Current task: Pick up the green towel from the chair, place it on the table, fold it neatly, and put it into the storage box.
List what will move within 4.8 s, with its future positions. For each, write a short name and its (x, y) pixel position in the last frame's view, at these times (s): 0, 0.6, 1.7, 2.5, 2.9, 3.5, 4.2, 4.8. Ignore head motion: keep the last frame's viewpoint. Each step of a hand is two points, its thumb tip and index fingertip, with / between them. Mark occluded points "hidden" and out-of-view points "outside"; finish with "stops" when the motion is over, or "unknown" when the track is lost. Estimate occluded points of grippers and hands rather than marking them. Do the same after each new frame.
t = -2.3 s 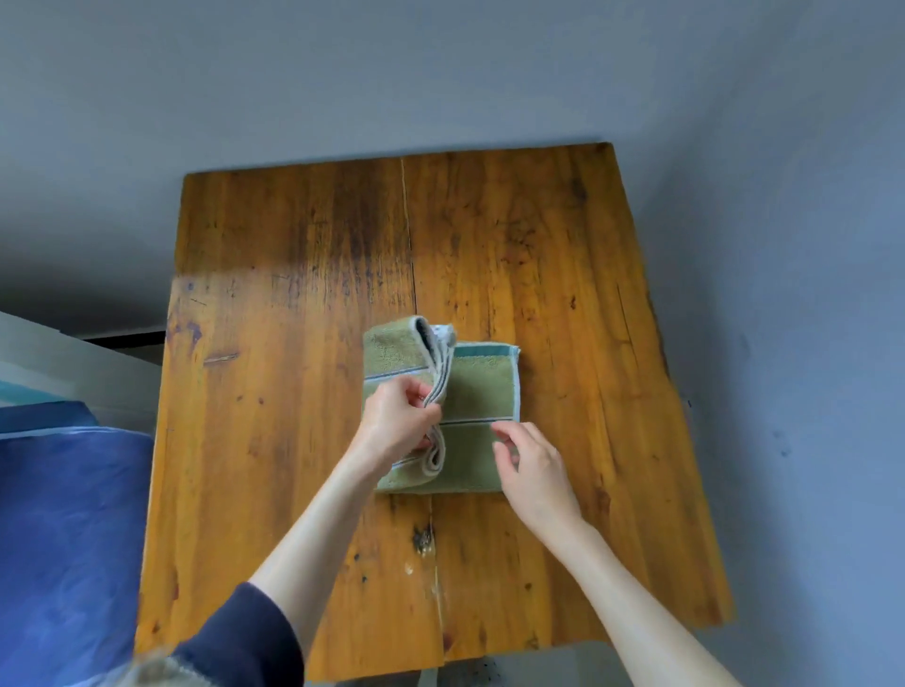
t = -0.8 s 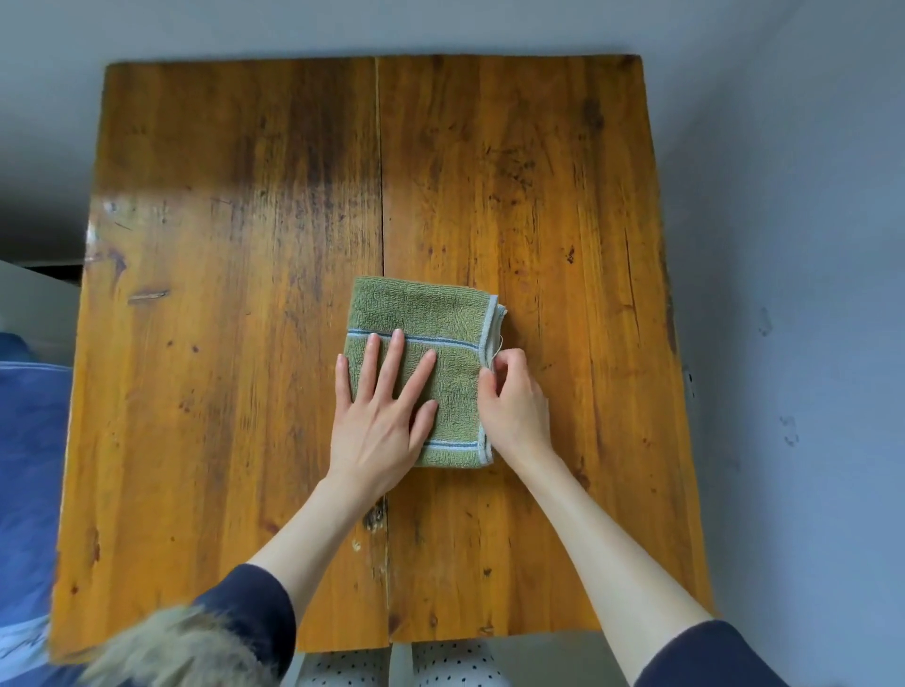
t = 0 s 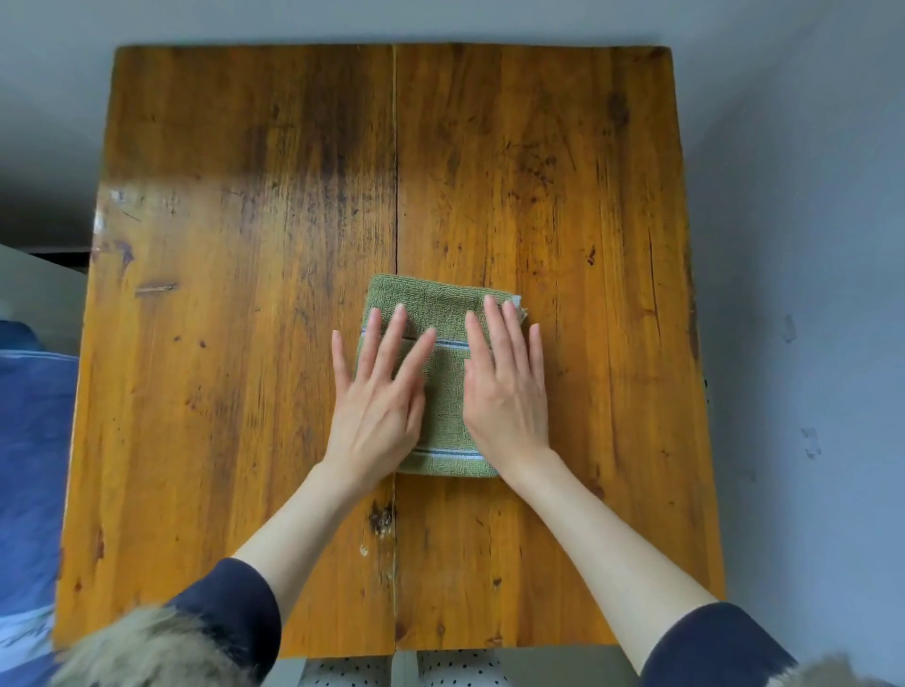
green towel: (441, 377) (438, 378) (431, 392) (34, 630) outside outside outside outside
left hand: (416, 379)/(427, 328) (429, 354)/(427, 301) (378, 398)/(361, 345) (12, 662)/outside outside outside outside outside
right hand: (471, 360)/(476, 311) (460, 353)/(467, 300) (483, 375)/(496, 362) (135, 526)/(109, 493) outside outside outside outside

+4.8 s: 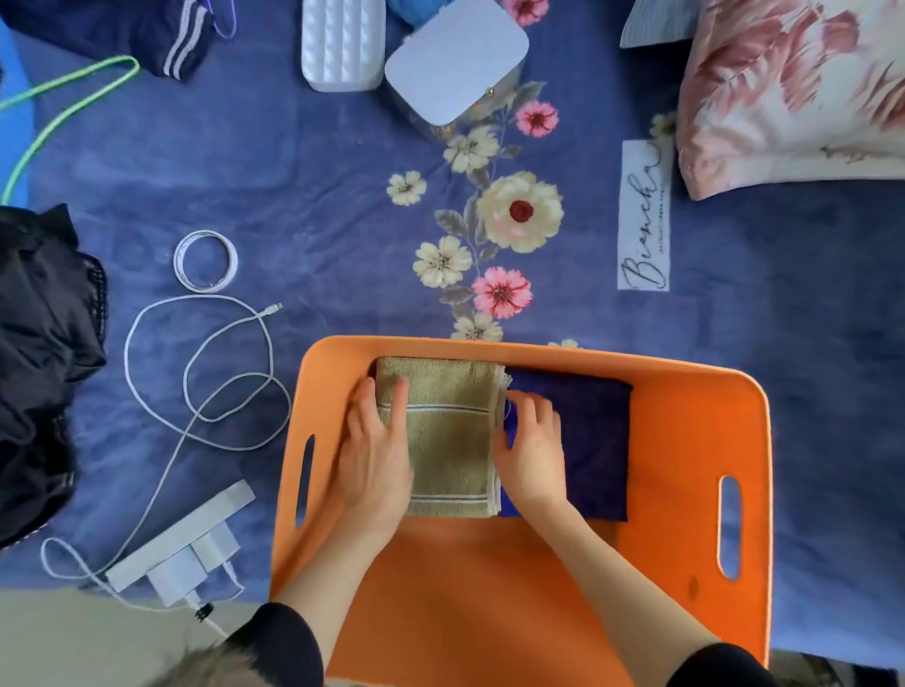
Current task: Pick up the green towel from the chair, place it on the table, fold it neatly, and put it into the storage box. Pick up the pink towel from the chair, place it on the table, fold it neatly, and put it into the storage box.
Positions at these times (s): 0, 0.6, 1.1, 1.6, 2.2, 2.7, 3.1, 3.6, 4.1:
green towel: (444, 438) (442, 436) (423, 469) (423, 469) hidden hidden hidden hidden hidden
left hand: (392, 446)/(399, 373) (418, 482)/(425, 382) (467, 523)/(461, 435) outside unknown
right hand: (500, 431)/(508, 394) (457, 470)/(461, 383) (564, 540)/(608, 461) outside unknown

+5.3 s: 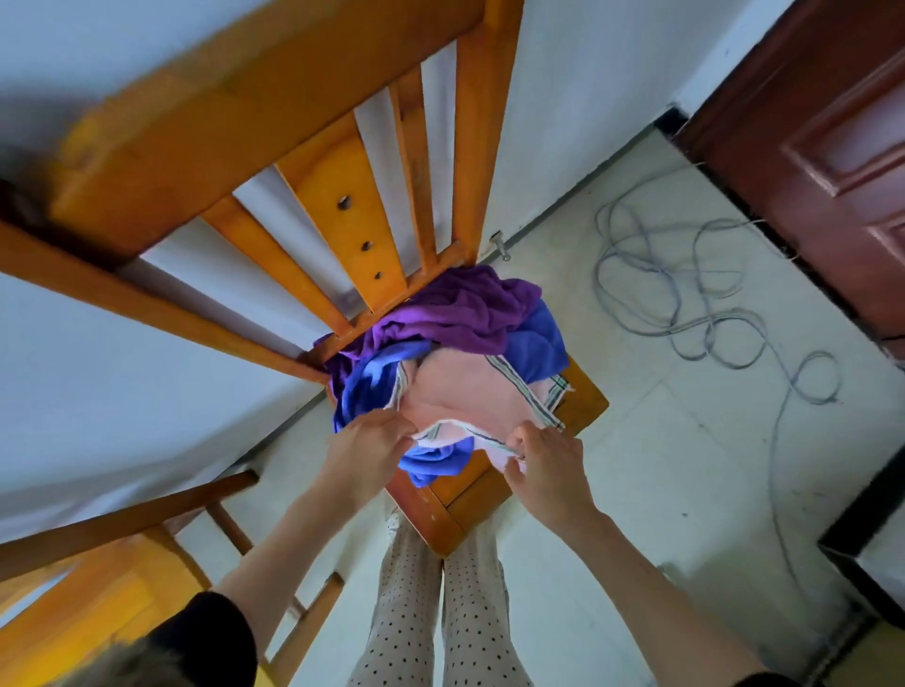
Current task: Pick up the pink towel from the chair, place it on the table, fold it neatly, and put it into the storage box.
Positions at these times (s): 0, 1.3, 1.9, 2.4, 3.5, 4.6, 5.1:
pink towel with striped edges: (467, 399) (515, 336) hidden hidden hidden hidden outside
left hand: (411, 433)/(414, 427) (403, 246)/(416, 230) unknown
right hand: (494, 452)/(508, 430) outside unknown

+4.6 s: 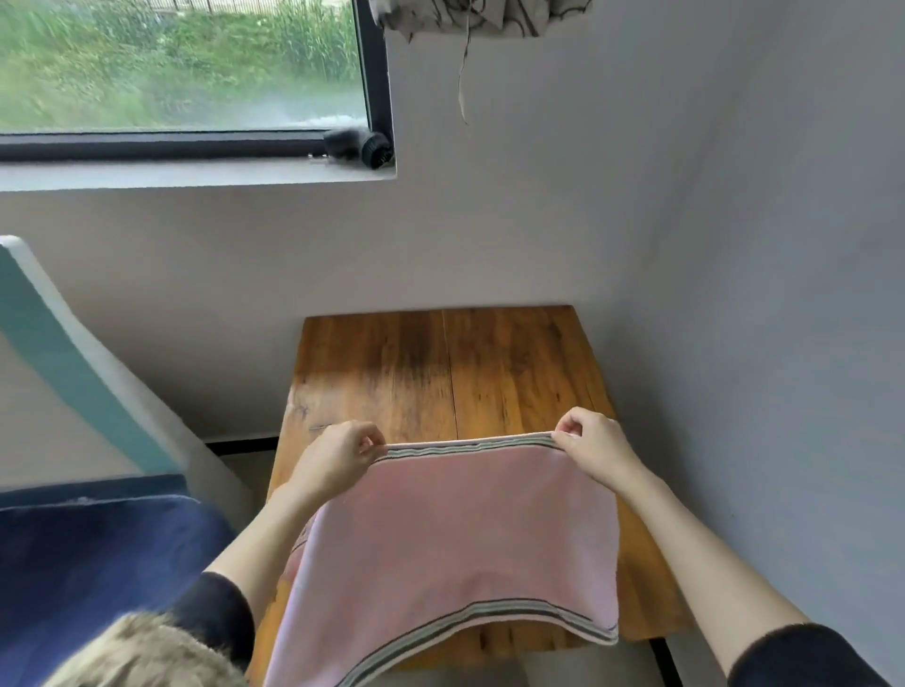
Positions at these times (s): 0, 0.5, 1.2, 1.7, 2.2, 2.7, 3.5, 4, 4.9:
pink towel with striped edges: (460, 538) (478, 463) (459, 475) (423, 467) (424, 466) (430, 473) (429, 463) (430, 466) (495, 464)
left hand: (384, 444)/(380, 448) (390, 387)/(398, 389) (339, 476)/(333, 475) (264, 410)/(263, 402) (334, 451)/(331, 420) (374, 439)/(365, 405) (509, 493)/(509, 439) (506, 477)/(509, 439) (586, 432)/(590, 416)
right hand: (553, 431)/(556, 438) (528, 373)/(528, 367) (408, 477)/(420, 440) (403, 488)/(420, 443) (384, 468)/(406, 423) (451, 446)/(461, 423) (552, 452)/(551, 447) (556, 465)/(562, 468) (639, 500)/(645, 508)

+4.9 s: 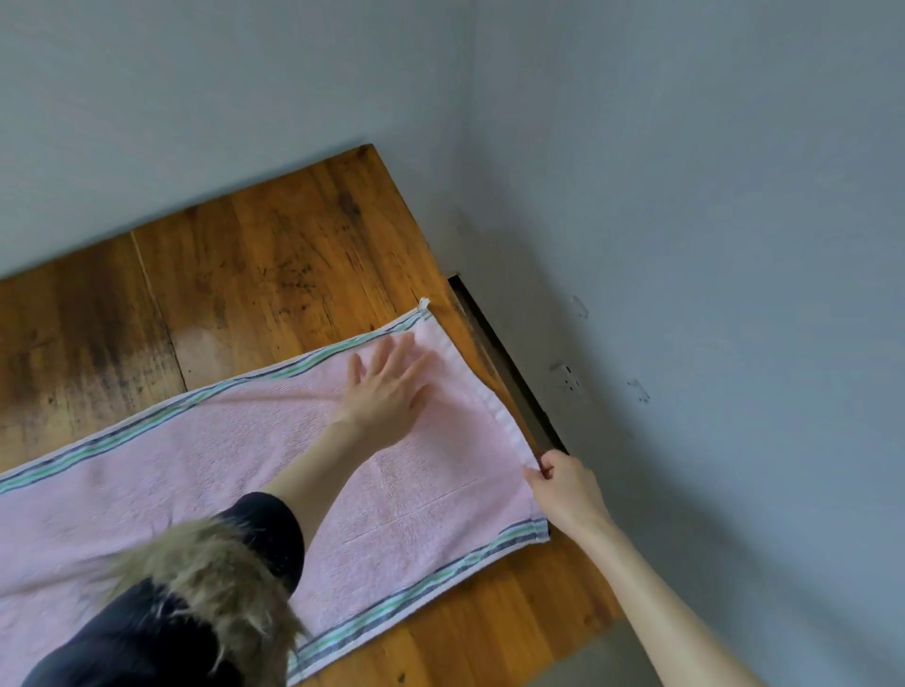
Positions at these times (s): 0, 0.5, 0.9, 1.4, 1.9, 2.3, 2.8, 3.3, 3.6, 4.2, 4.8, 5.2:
pink towel with striped edges: (276, 517) (357, 478) (378, 487) (372, 489) (391, 471) (256, 587) (46, 675) (187, 602) (208, 560) (181, 512) (142, 546) (206, 536)
left hand: (428, 382)/(432, 349) (450, 309)/(488, 280) (476, 320)/(498, 315) (461, 280)/(471, 276) (465, 191)/(472, 196) (245, 268)/(269, 266) outside outside/(1, 553) (39, 605)/(82, 549) outside/(49, 662) outside outside
right hand: (523, 461)/(531, 478) (591, 416)/(590, 425) (586, 427)/(586, 430) (612, 430)/(612, 442) (666, 371)/(664, 389) (468, 470)/(475, 493) outside outside outside/(199, 648) (305, 595)/(293, 552) (311, 643)/(300, 635) outside/(341, 645)

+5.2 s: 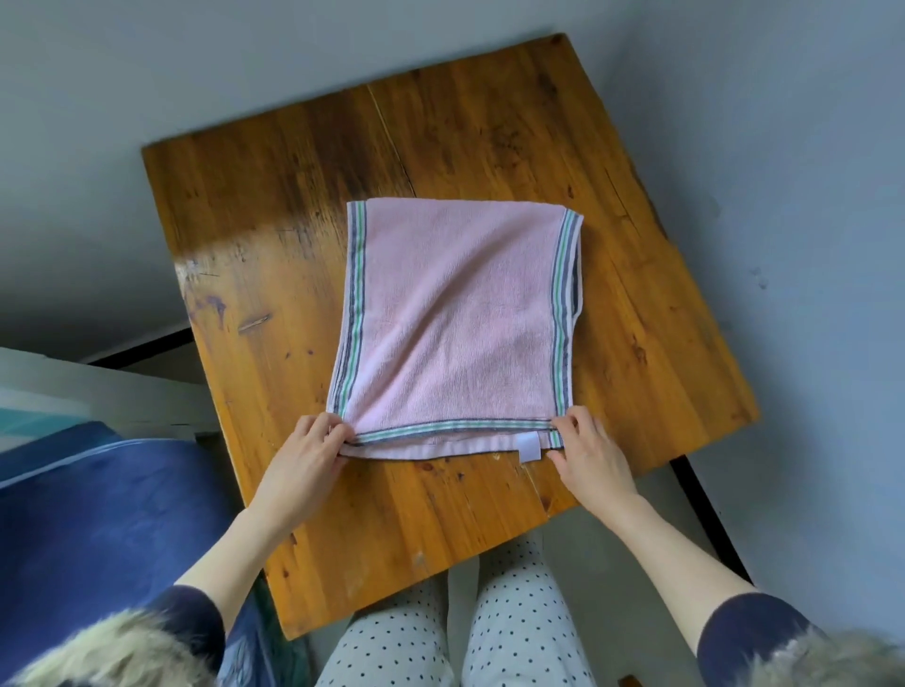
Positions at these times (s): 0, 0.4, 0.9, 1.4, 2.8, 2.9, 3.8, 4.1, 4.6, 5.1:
pink towel with striped edges: (457, 326) (458, 325) (459, 325) (460, 332) (491, 14) outside outside outside (454, 194) (461, 339)
left hand: (338, 464)/(349, 443) (323, 453)/(345, 437) (332, 444)/(344, 433) (333, 455)/(342, 441) unknown
right hand: (550, 445)/(552, 416) (558, 439)/(550, 410) (571, 416)/(561, 408) (568, 463)/(554, 448) outside outside outside outside outside/(726, 4) (627, 139)/(604, 156)

